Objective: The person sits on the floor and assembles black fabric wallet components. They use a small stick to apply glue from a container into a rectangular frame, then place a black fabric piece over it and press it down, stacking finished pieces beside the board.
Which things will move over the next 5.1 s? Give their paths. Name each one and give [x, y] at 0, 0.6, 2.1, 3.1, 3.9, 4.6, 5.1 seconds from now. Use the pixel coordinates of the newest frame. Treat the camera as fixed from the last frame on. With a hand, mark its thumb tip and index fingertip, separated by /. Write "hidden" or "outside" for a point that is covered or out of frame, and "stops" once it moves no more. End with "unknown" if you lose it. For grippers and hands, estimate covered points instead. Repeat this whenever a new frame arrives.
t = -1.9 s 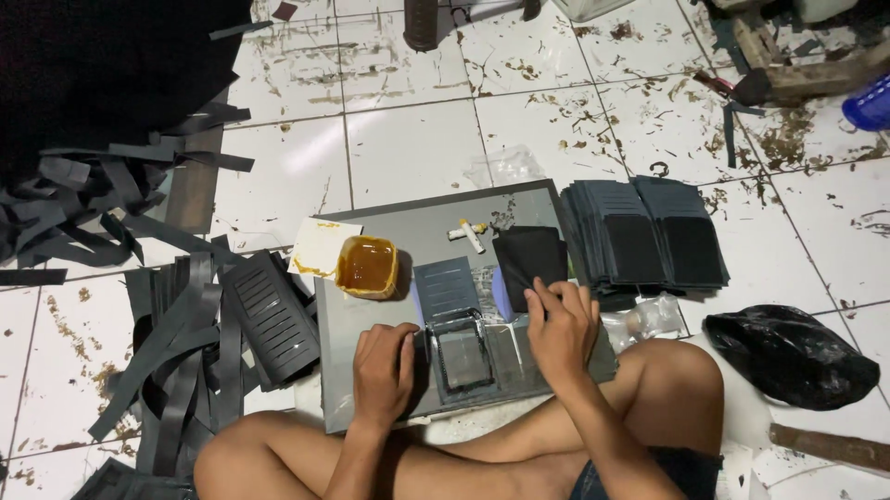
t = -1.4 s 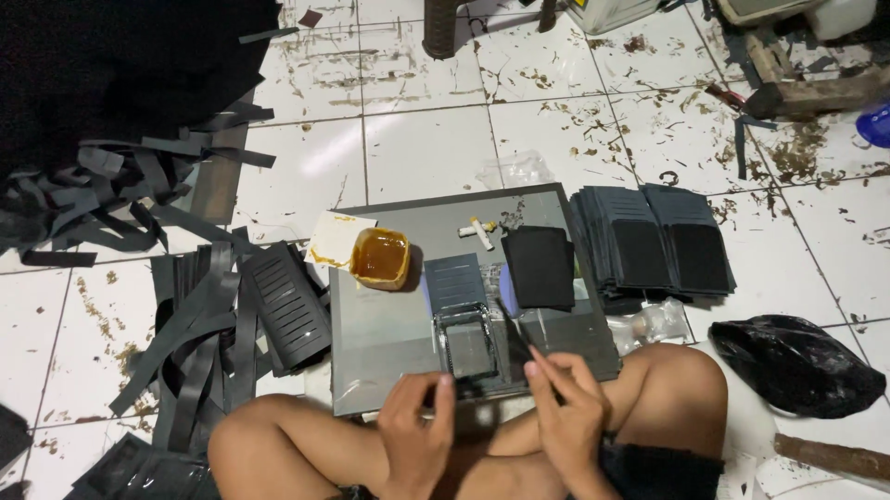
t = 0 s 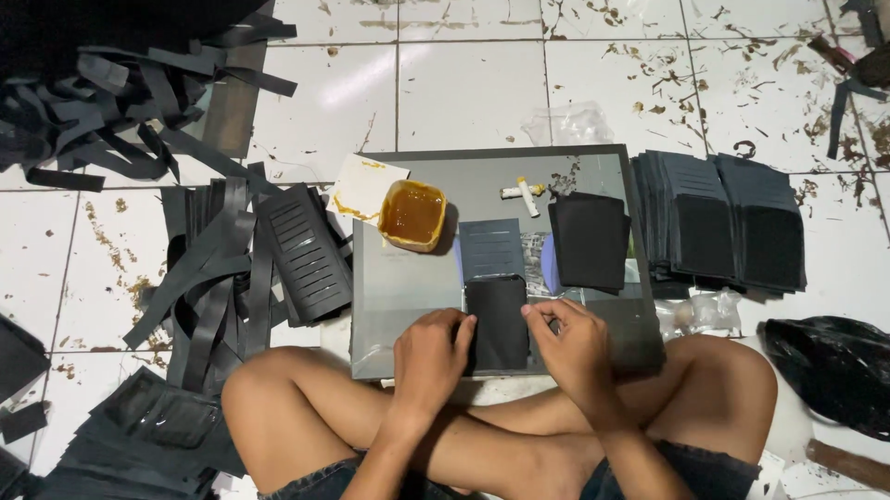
left hand: [468, 322]/[461, 323] [469, 322]/[459, 330] [473, 318]/[459, 287] [475, 317]/[457, 277] [463, 291]/[460, 281] [469, 284]/[464, 291] [469, 283]/[462, 287]
right hand: [530, 311]/[535, 313] [519, 316]/[531, 320] [524, 311]/[532, 316] [525, 310]/[535, 312] [532, 303]/[532, 300] [518, 301]/[516, 272] [484, 353]/[472, 307]

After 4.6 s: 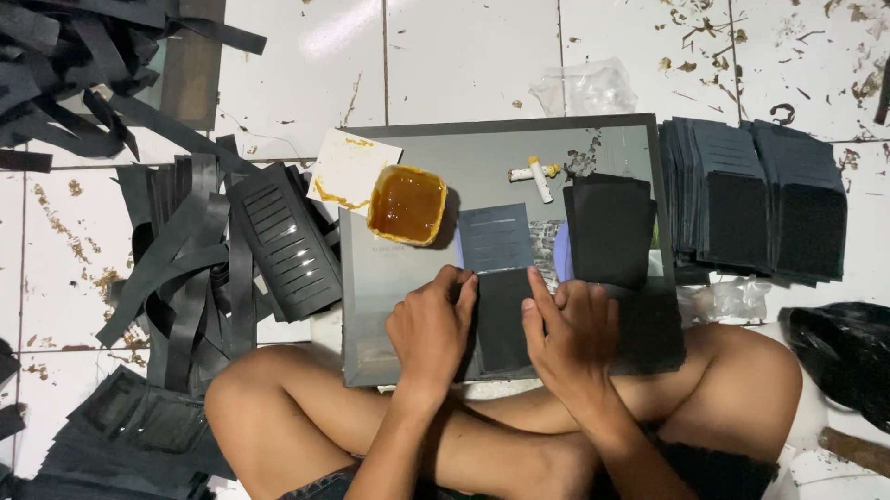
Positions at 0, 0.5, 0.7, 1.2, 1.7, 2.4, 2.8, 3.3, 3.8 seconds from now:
right hand: [528, 301]/[526, 269] [489, 361]/[477, 312] [495, 390]/[476, 342] [499, 427]/[490, 379] [510, 331]/[513, 286] [489, 395]/[475, 351] [498, 414]/[491, 370] [494, 333]/[500, 291] [528, 309]/[545, 267]

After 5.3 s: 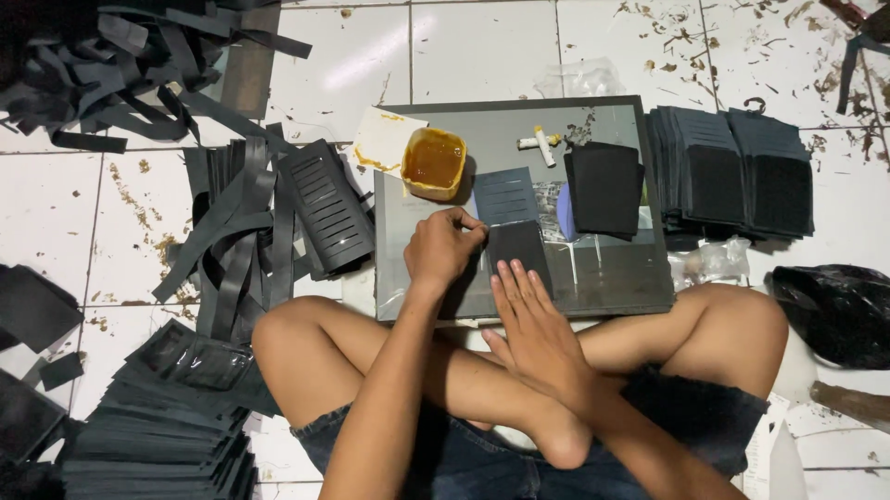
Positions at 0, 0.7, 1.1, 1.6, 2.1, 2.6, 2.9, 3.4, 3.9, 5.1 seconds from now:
left hand: [481, 234]/[478, 235] [481, 234]/[479, 234] [478, 230]/[476, 233] [476, 233]/[475, 230] [473, 228]/[470, 232] [475, 231]/[475, 229] [477, 231]/[476, 229] [477, 230]/[475, 229] [474, 231]/[476, 231] [507, 300]/[498, 258]
right hand: [483, 332]/[493, 276] [502, 338]/[513, 286] [532, 348]/[532, 309] [494, 271]/[491, 237] [495, 329]/[491, 290] [492, 271]/[502, 227] [513, 271]/[526, 231] [523, 315]/[531, 272] [575, 327]/[574, 311] [559, 346]/[555, 307]

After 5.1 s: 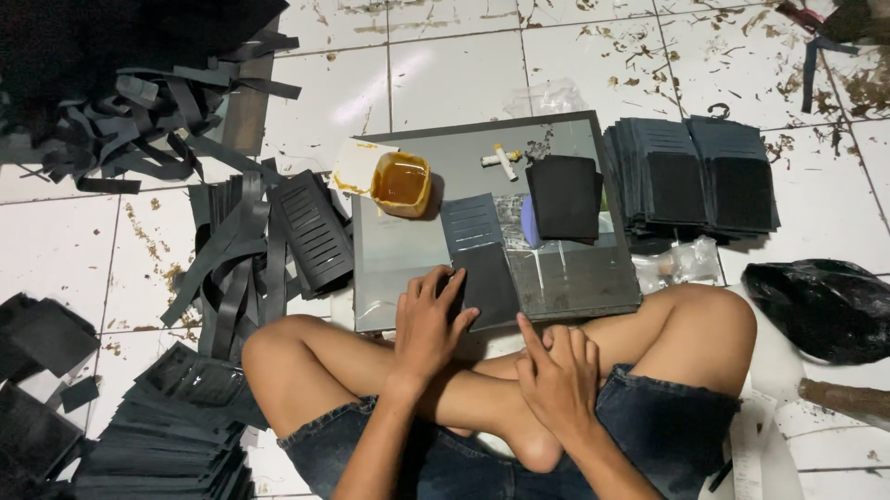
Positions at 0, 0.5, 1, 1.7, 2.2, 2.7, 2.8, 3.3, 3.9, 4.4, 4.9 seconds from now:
black fabric rectangle: [487, 285] [484, 286] [481, 289] [538, 360] [697, 214] [675, 194] stops
dark slotted wallet panel with window: [480, 261] [480, 263] [480, 265] [533, 328] [702, 190] [671, 177] stops
dark slotted wallet panel with window: [313, 231] [313, 231] [313, 231] [313, 231] [313, 231] [313, 231] [313, 231] [313, 231] [313, 231] [293, 225] [339, 335]
left hand: [474, 311]/[463, 271] [456, 323]/[455, 300] [451, 322]/[478, 330] [497, 362]/[496, 343] [510, 339]/[514, 325] [503, 341]/[508, 331] [506, 340]/[509, 332] [467, 317]/[470, 333] [310, 276]/[285, 256] [292, 269]/[275, 281] [340, 331]/[335, 329]
right hand: [526, 354]/[520, 315] [519, 322]/[532, 316] [510, 326]/[512, 303] [570, 385]/[562, 348] [719, 235]/[717, 208] [688, 215]/[694, 200] [688, 215]/[695, 200] [608, 288]/[608, 269] [402, 309]/[391, 284] [393, 303]/[380, 283] [387, 329]/[377, 283]

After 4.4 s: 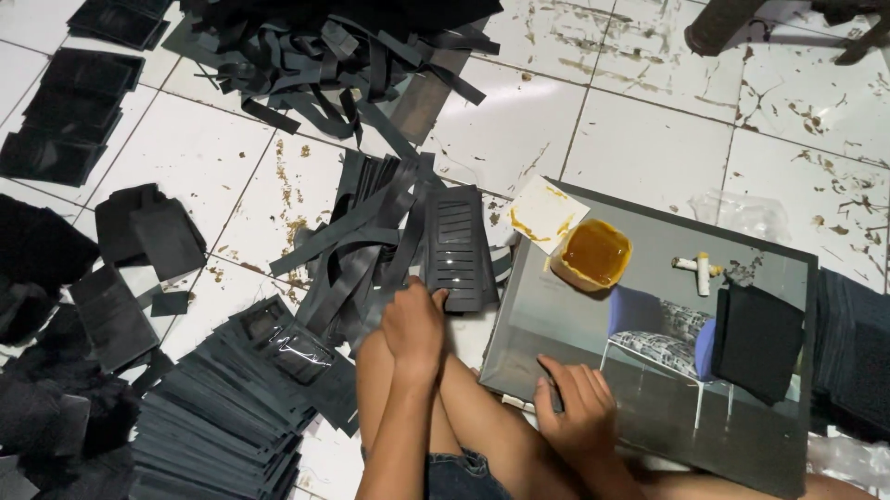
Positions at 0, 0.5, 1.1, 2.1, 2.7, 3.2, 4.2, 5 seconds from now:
dark slotted wallet panel with window: [458, 250] [537, 426] [646, 475] [651, 371] [647, 372] [647, 377] [651, 373] [651, 363]
small white glue stick: [704, 274] [704, 274] [704, 274] [704, 274] [654, 282] [612, 283] [693, 377] [639, 358]
left hand: [440, 292]/[417, 297] [542, 424]/[539, 420] [635, 478]/[628, 469] [621, 403]/[624, 345] [612, 383]/[620, 342] [613, 385]/[619, 343] [617, 392]/[624, 347] [614, 377]/[623, 341]
right hand: [546, 383]/[544, 359] [576, 435]/[552, 364] [678, 472]/[643, 440] [699, 319]/[720, 312] [663, 294]/[664, 278] [628, 270]/[624, 269] [701, 389]/[705, 380] [642, 364]/[644, 358]

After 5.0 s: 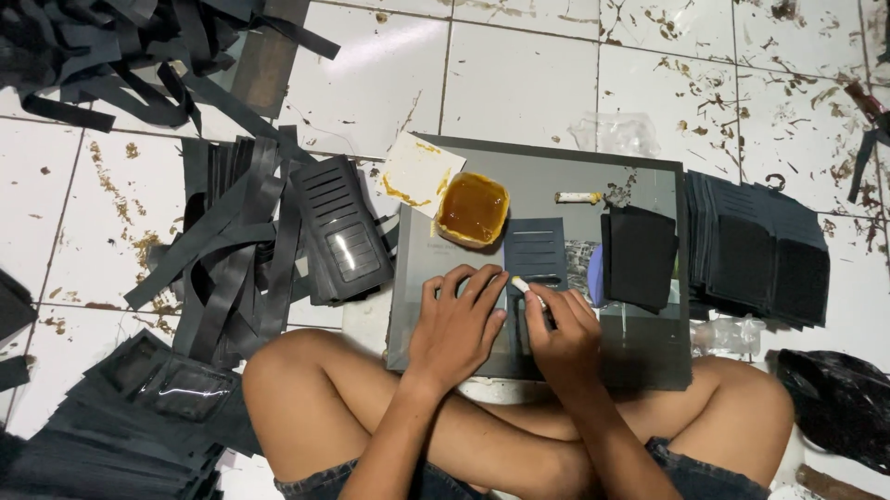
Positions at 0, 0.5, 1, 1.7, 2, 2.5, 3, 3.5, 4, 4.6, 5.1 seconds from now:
dark slotted wallet panel with window: [537, 289] [534, 295] [536, 297] [538, 308] [538, 311] [537, 300] stops
small white glue stick: [524, 287] [520, 319] [505, 277] [484, 216] [508, 221] [579, 280] [575, 291] [579, 337] [577, 370] [515, 378] [543, 373]
right hand: [528, 293]/[528, 288] [523, 319]/[521, 315] [534, 387]/[533, 382] [482, 212]/[485, 207] [513, 207]/[515, 210] [594, 286]/[589, 278] [580, 289]/[577, 287] [582, 333]/[581, 333] [584, 374]/[582, 370] [524, 393]/[521, 381] [553, 377]/[552, 373]

